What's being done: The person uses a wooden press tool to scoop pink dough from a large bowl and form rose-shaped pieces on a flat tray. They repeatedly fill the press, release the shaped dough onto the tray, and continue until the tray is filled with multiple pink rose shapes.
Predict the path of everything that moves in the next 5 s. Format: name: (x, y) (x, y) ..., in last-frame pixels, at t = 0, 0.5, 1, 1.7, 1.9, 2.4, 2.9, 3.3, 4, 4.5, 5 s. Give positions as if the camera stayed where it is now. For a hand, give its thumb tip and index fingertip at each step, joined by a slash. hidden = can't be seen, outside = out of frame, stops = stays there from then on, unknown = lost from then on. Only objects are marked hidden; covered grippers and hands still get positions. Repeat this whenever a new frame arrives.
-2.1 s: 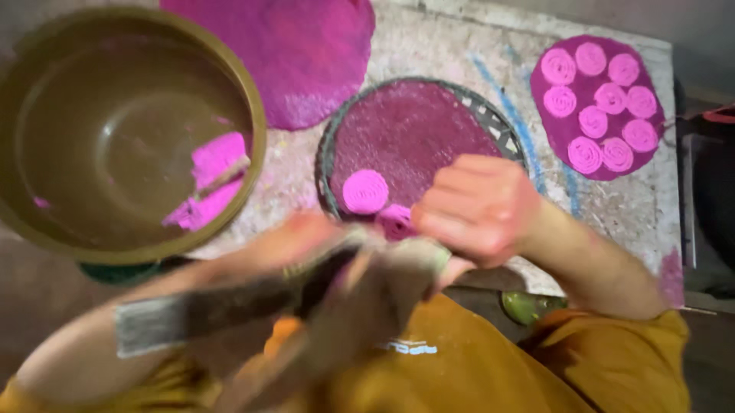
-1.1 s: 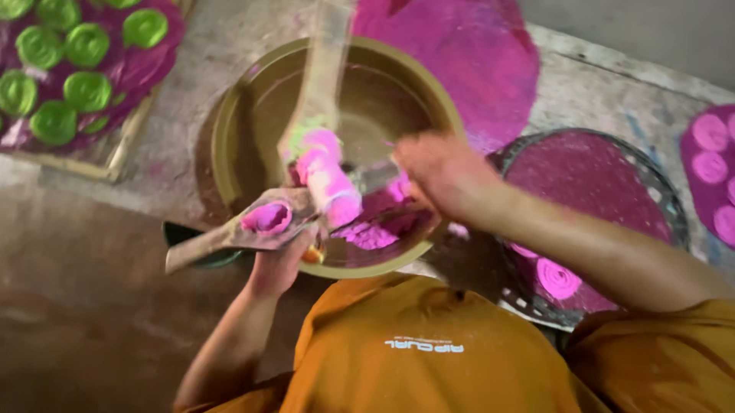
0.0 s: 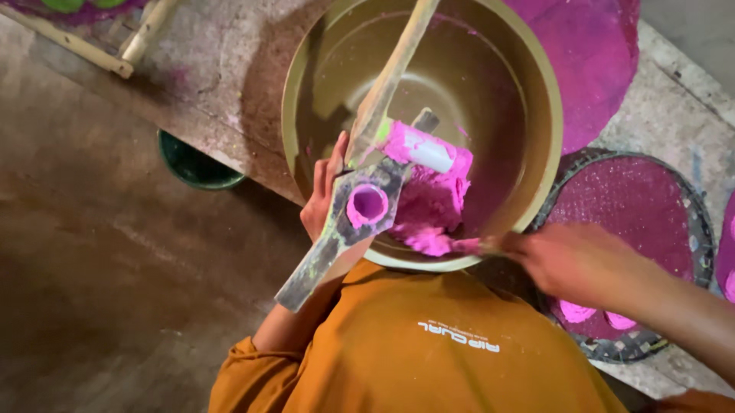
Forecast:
wooden dough press: (370, 184) (357, 165) (394, 156) (393, 153) (396, 154) (393, 132) (407, 142) (408, 152) (399, 122) (377, 67) (378, 36)
small wooden spatula: (459, 244) (455, 231) (421, 144) (441, 173) (455, 155) (463, 166) (450, 169) (427, 168) (440, 158) (413, 152) (434, 151)
left hand: (384, 192)/(364, 171) (375, 177)/(350, 136) (414, 181)/(418, 154) (401, 177)/(397, 140) (407, 168)/(412, 129) (398, 154)/(396, 110) (414, 164)/(426, 124) (413, 174)/(415, 108) (405, 147)/(404, 84) (381, 90)/(351, 23) (375, 73)/outside
right hand: (520, 259)/(489, 251) (504, 252)/(484, 231) (509, 190)/(497, 170) (526, 240)/(497, 210) (590, 223)/(557, 197) (618, 257)/(591, 214) (527, 239)/(507, 204) (467, 217)/(465, 197) (532, 231)/(515, 195) (454, 211)/(448, 176) (477, 203)/(473, 173)

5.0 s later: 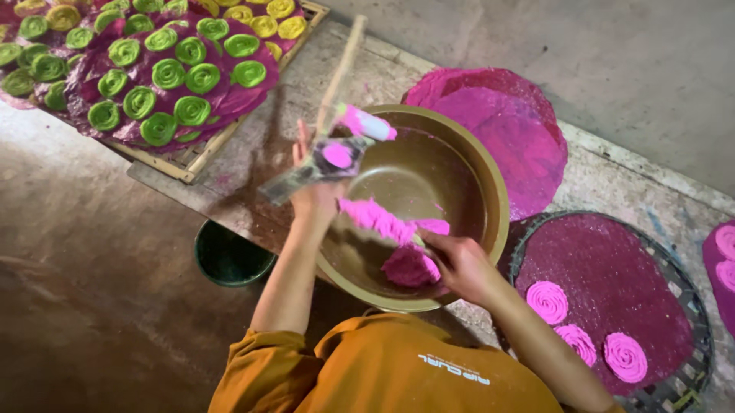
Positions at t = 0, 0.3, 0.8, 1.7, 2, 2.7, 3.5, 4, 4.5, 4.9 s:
wooden dough press: (336, 147) (383, 180) (557, 330) outside outside (633, 303) (636, 300) (588, 320) (587, 285) (586, 272)
small wooden spatula: (396, 228) (409, 220) stops
round woven tray with purple liner: (606, 307) (606, 307) (606, 307) (563, 288) (551, 291) (578, 283) stops
left hand: (337, 168)/(307, 126) (390, 221)/(394, 201) (536, 347)/(534, 329) (525, 222)/(522, 202) (496, 220)/(488, 213) (546, 242)/(550, 232) (467, 227)/(477, 220) (585, 199)/(626, 198) (540, 207)/(559, 212) (540, 187)/(559, 197)
right hand: (428, 254)/(420, 231) (457, 233)/(460, 194) (630, 391)/(669, 348) outside/(676, 370) outside/(674, 361) (706, 367)/(611, 330) (678, 361)/(632, 332) (657, 355)/(592, 360) (627, 337)/(593, 361) (623, 319)/(598, 344)

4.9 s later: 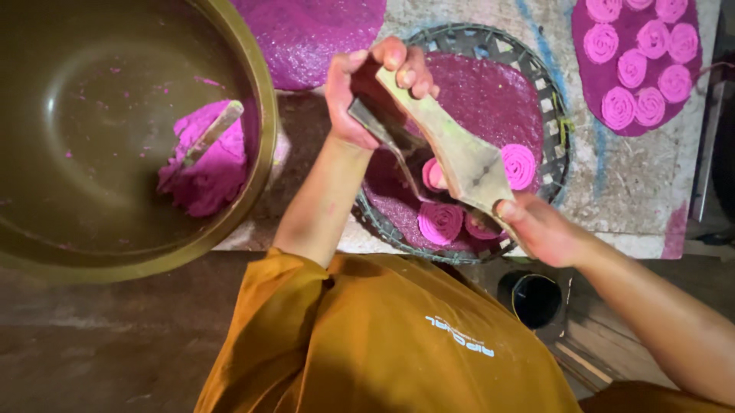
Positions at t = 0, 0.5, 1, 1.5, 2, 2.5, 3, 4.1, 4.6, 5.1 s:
wooden dough press: (454, 166) (466, 159) (487, 157) (494, 178) (471, 172) (524, 157) (514, 140) (573, 192) (590, 192) (577, 188)
left hand: (356, 56)/(386, 70) (359, 26)/(399, 50) (382, 27)/(424, 48) (389, 54)/(430, 70) (359, 27)/(402, 52) outside/(488, 32) (436, 136)/(451, 119) (379, 193)/(391, 190) (374, 201)/(386, 187) (393, 184)/(405, 149)
right hand: (505, 204)/(486, 222) (520, 201)/(491, 215) (541, 201)/(507, 220) (558, 214)/(522, 239) (526, 212)/(487, 234) (574, 208)/(532, 205) (560, 198)/(520, 183) (591, 257)/(546, 213) (600, 256)/(567, 217) (599, 249)/(551, 207)

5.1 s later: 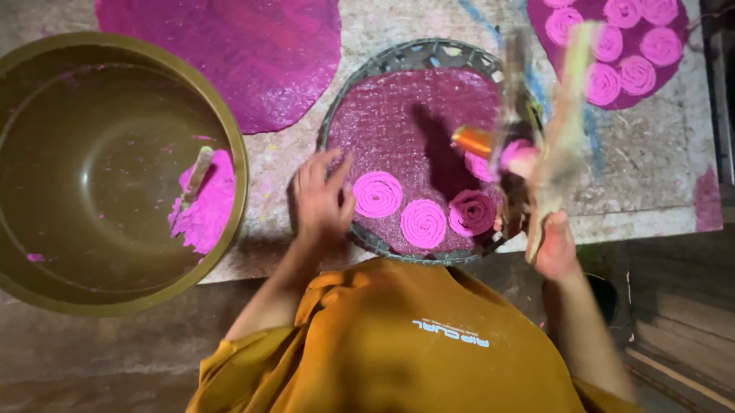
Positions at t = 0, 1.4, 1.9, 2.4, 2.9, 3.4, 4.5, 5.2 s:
wooden dough press: (532, 158) (472, 130) (489, 129) (494, 142) (456, 130) (508, 148) (585, 125) (607, 155)
left hand: (351, 187)/(354, 153) (367, 31)/(396, 53) (380, 22)/(416, 45) (384, 37)/(419, 60) (344, 14)/(382, 38) (407, 31)/(438, 56) (492, 147)/(489, 139) (456, 112)/(461, 103)
right hand: (563, 215)/(517, 183) (512, 162)/(503, 174) (532, 160)/(528, 190) (542, 171)/(532, 201) (499, 160)/(496, 186) (553, 180)/(539, 214) (623, 169)/(587, 184) (635, 212)/(576, 194)

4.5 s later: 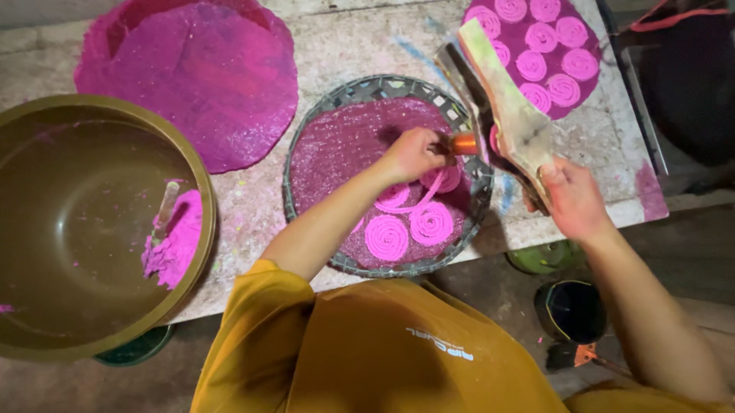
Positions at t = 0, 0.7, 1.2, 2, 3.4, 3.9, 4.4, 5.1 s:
wooden dough press: (511, 132) (536, 155) (525, 179) (536, 191) (479, 150) (396, 157) (361, 180) (426, 161)
round woven tray with purple liner: (388, 177) (388, 177) (388, 177) (388, 177) (388, 177) (382, 183) (369, 175) (401, 171)
left hand: (444, 162)/(441, 155) (406, 135)/(411, 126) (366, 167)/(369, 152) (372, 166)/(371, 147) (162, 274)/(154, 261) (283, 171)/(252, 143) (263, 199)/(227, 176) (321, 209)/(315, 190)
right hand: (548, 166)/(526, 184) (567, 202)/(520, 194) (547, 224)/(500, 213) (555, 234)/(515, 215) (500, 199)/(464, 189) (437, 179)/(404, 174) (399, 196)/(397, 224) (470, 192)/(427, 195)

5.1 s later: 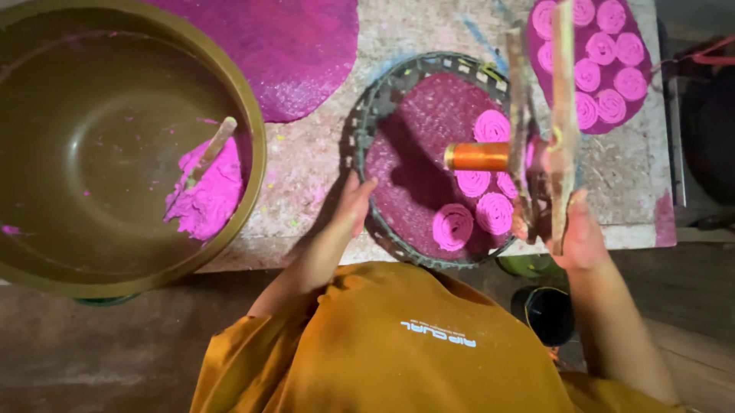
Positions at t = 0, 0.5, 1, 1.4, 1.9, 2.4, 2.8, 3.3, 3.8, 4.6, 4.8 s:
wooden dough press: (540, 155) (529, 176) (425, 175) (413, 172) (427, 162) (446, 166) (429, 184) (416, 153) (453, 178) (517, 172) (503, 155)
round woven tray with purple liner: (454, 161) (427, 154) stops
left hand: (379, 183)/(371, 162) (347, 166)/(329, 138) (319, 109)/(350, 130) (306, 112)/(335, 131) (311, 92)/(346, 114) (339, 96)/(369, 117) (313, 112)/(349, 134) (306, 74)/(339, 100) (352, 103)/(373, 127) (423, 67)/(443, 100) (402, 47)/(440, 68)
right hand: (590, 194)/(524, 189) (574, 207)/(519, 213) (464, 189)/(464, 201) (448, 182)/(453, 168) (466, 175)/(467, 161) (484, 179)/(484, 187) (471, 197)/(462, 205) (459, 170)/(452, 167) (498, 191)/(489, 195) (560, 198)/(564, 220) (541, 178)/(542, 204)

